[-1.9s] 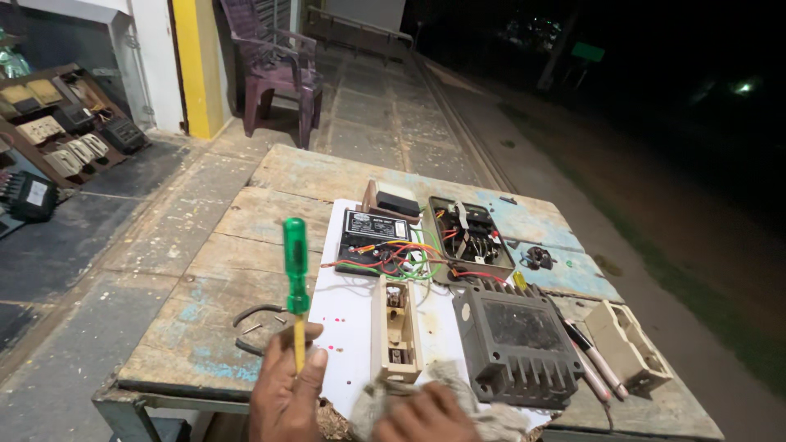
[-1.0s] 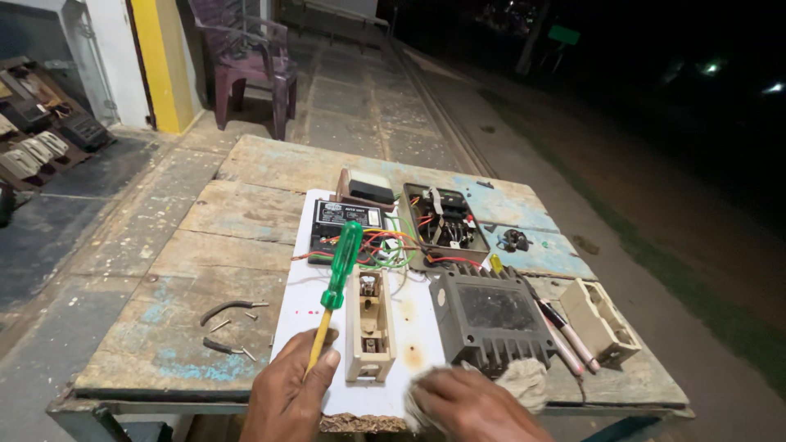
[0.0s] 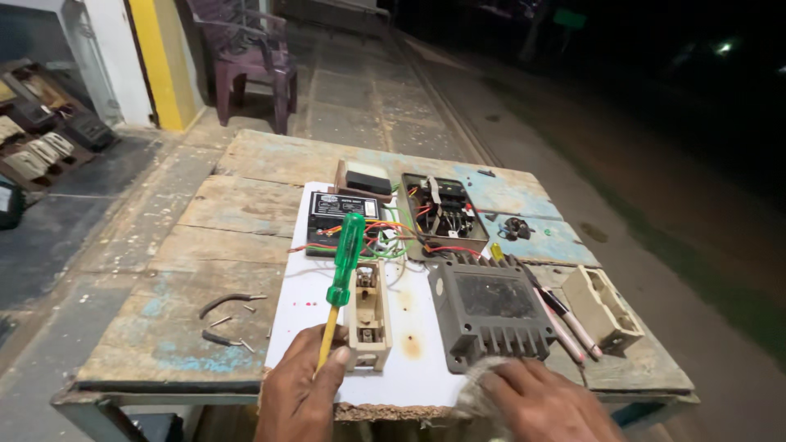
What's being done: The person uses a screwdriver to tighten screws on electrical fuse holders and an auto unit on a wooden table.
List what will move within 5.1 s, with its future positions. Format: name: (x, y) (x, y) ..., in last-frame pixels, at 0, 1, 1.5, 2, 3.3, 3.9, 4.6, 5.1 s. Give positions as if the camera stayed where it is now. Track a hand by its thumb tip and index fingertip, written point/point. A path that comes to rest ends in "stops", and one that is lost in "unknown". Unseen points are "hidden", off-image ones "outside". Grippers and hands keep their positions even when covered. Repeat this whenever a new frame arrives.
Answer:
green-handled screwdriver with yellow shaft: (335, 307) (335, 318) (339, 314) (340, 317) (337, 312) (384, 294) (524, 271) (541, 283)
dirty grey-white rag: (485, 387) (449, 301) (433, 289) (427, 334) (478, 311) (505, 321) (558, 308) (557, 291)
left hand: (337, 357)/(341, 337) (342, 365)/(347, 344) (346, 359)/(351, 343) (347, 360)/(352, 352) (341, 361)/(350, 351) (388, 340)/(388, 337) (522, 313)/(520, 308) (537, 331)/(534, 325)
right hand: (508, 410)/(489, 376) (406, 309)/(400, 291) (408, 322)/(392, 298) (405, 285)/(404, 285) (407, 359)/(398, 344) (549, 286)/(554, 247) (580, 276)/(581, 246) (553, 308)/(536, 286)

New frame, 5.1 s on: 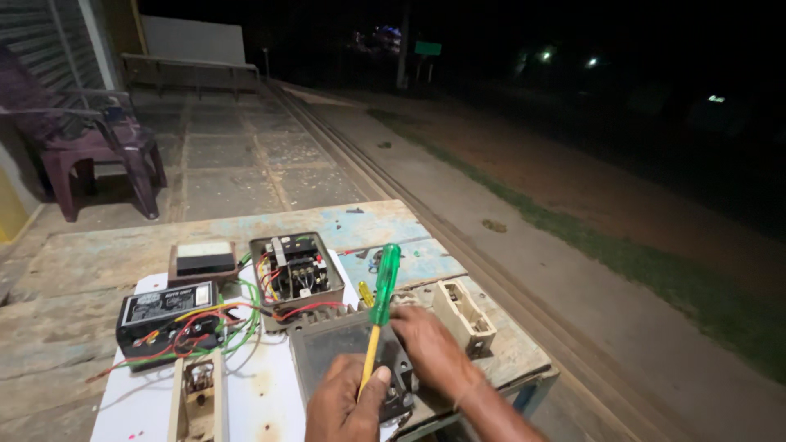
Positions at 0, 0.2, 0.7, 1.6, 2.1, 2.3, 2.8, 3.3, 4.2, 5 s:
green-handled screwdriver with yellow shaft: (377, 327) (383, 333) (389, 345) (209, 349) (167, 386) (164, 388) (177, 398) (183, 423) outside outside
cream ceramic fuse holder: (464, 317) (464, 317) (459, 318) (314, 409) (272, 432) (269, 435) (297, 371) (239, 393) outside outside
small metal screw: outside outside outside outside outside outside outside outside hidden (140, 356)
left hand: (379, 377)/(380, 371) (383, 382)/(384, 378) (388, 397)/(388, 387) (227, 387)/(244, 366) (190, 427)/(215, 403) (190, 427)/(213, 406) outside/(191, 418) outside outside outside
right hand: (407, 342)/(388, 325) (407, 349)/(393, 307) (451, 333)/(478, 322) (326, 441)/(329, 374) outside/(289, 394) outside/(289, 394) (296, 378)/(334, 345) (244, 413)/(272, 376) outside (81, 374)/(96, 368)

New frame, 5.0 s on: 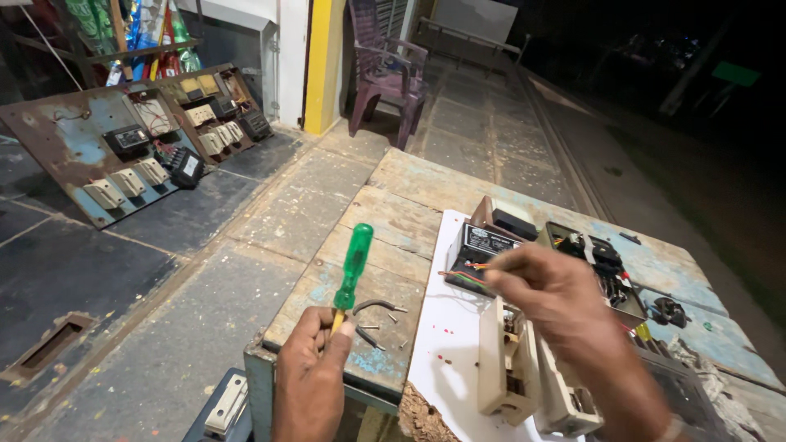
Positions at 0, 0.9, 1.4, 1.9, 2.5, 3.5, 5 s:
green-handled screwdriver with yellow shaft: (340, 313) outside outside hidden hidden outside outside
cream ceramic fuse holder: (565, 387) (585, 374) (579, 369) (563, 392) (567, 397) (568, 395) (570, 385)
small metal screw: (484, 281) (606, 354) (575, 374) (576, 380) (549, 378) hidden hidden
left hand: (348, 327)/(350, 328) (579, 419)/(568, 407) (566, 408)/(566, 386) outside/(539, 430) outside/(542, 437) outside outside
right hand: (491, 281)/(489, 279) (628, 356)/(616, 347) (600, 383)/(600, 365) (601, 390)/(594, 381) (573, 392)/(570, 377) (575, 391)/(571, 380) (574, 375)/(582, 342)

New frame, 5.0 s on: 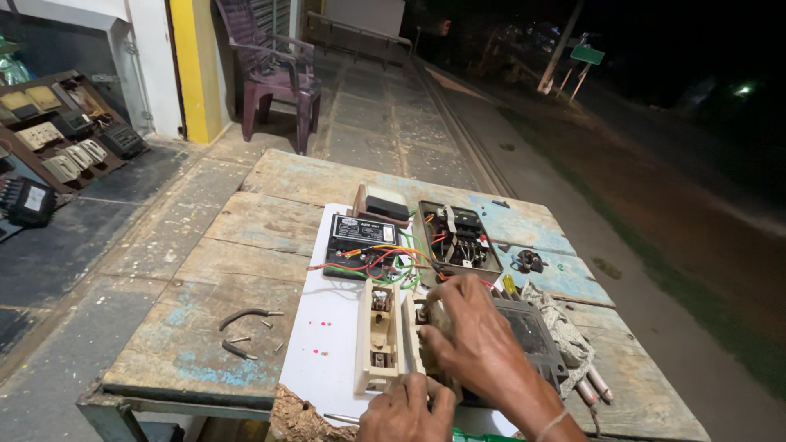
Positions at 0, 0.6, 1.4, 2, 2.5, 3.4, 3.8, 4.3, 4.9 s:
green-handled screwdriver with yellow shaft: (454, 435) (454, 439) (453, 434) (440, 413) (490, 265) (476, 268) (479, 270) stops
cream ceramic fuse holder: (424, 341) (434, 342) (421, 334) (436, 343) (436, 343) (440, 330) stops
left hand: (433, 402)/(429, 395) (437, 399)/(430, 390) (437, 389)/(430, 374) (424, 382)/(425, 347) (468, 299)/(478, 287) (458, 393)/(408, 328) (464, 393)/(409, 332) (461, 384)/(407, 337) (455, 395)/(411, 338)
right hand: (428, 331)/(435, 301) (442, 314)/(442, 289) (416, 327)/(433, 282) (455, 286)/(456, 276) (515, 219)/(530, 197) (488, 229)/(494, 207) (494, 236)/(493, 212) (497, 240)/(496, 226) (486, 244)/(493, 231)

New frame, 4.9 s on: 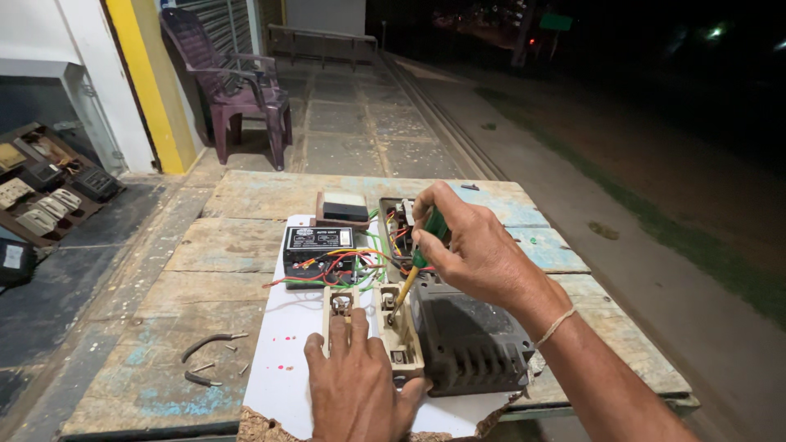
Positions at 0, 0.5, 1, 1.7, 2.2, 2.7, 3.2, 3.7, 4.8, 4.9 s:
green-handled screwdriver with yellow shaft: (416, 268) (411, 267) (414, 266) (408, 265) (401, 267) (399, 271) (404, 271) (402, 274) (405, 270) (409, 267)
left hand: (420, 392)/(370, 341) (386, 396)/(373, 291) (383, 396)/(373, 284) (390, 393)/(388, 272) (386, 381)/(380, 296) (391, 381)/(386, 283) (397, 380)/(386, 290) (392, 388)/(387, 285) (391, 389)/(390, 284) (391, 389)/(392, 277)
right hand: (419, 236)/(425, 221) (412, 247)/(413, 213) (417, 249)/(417, 211) (408, 243)/(409, 201) (394, 238)/(387, 190) (401, 250)/(392, 199) (398, 247)/(404, 204) (395, 243)/(386, 190) (397, 234)/(396, 191) (407, 238)/(409, 200)

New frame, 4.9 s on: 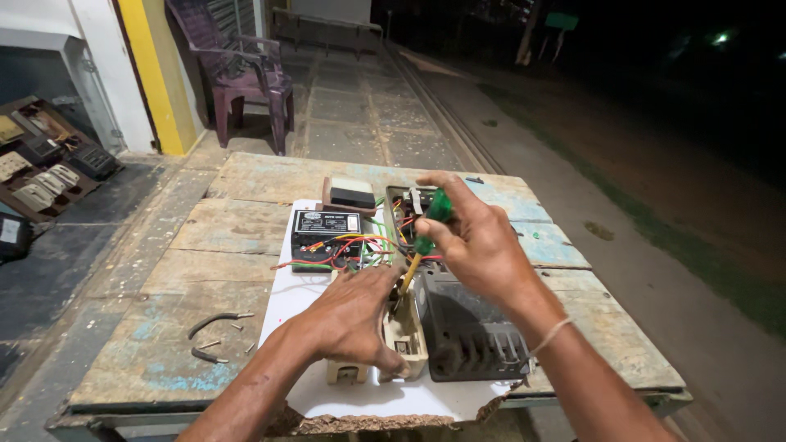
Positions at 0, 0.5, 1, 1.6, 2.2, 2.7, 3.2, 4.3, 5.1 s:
left hand: (395, 375)/(398, 266) (398, 379)/(395, 266) (392, 377)/(393, 270) (395, 375)/(395, 276) (395, 368)/(396, 271) (394, 371)/(394, 277) (394, 371)/(395, 282) (391, 372)/(392, 275) (391, 375)/(393, 281)
right hand: (418, 227)/(421, 189) (410, 229)/(426, 200) (415, 228)/(406, 183) (409, 223)/(412, 186) (408, 223)/(427, 192) (408, 222)/(407, 185) (408, 223)/(421, 185) stops

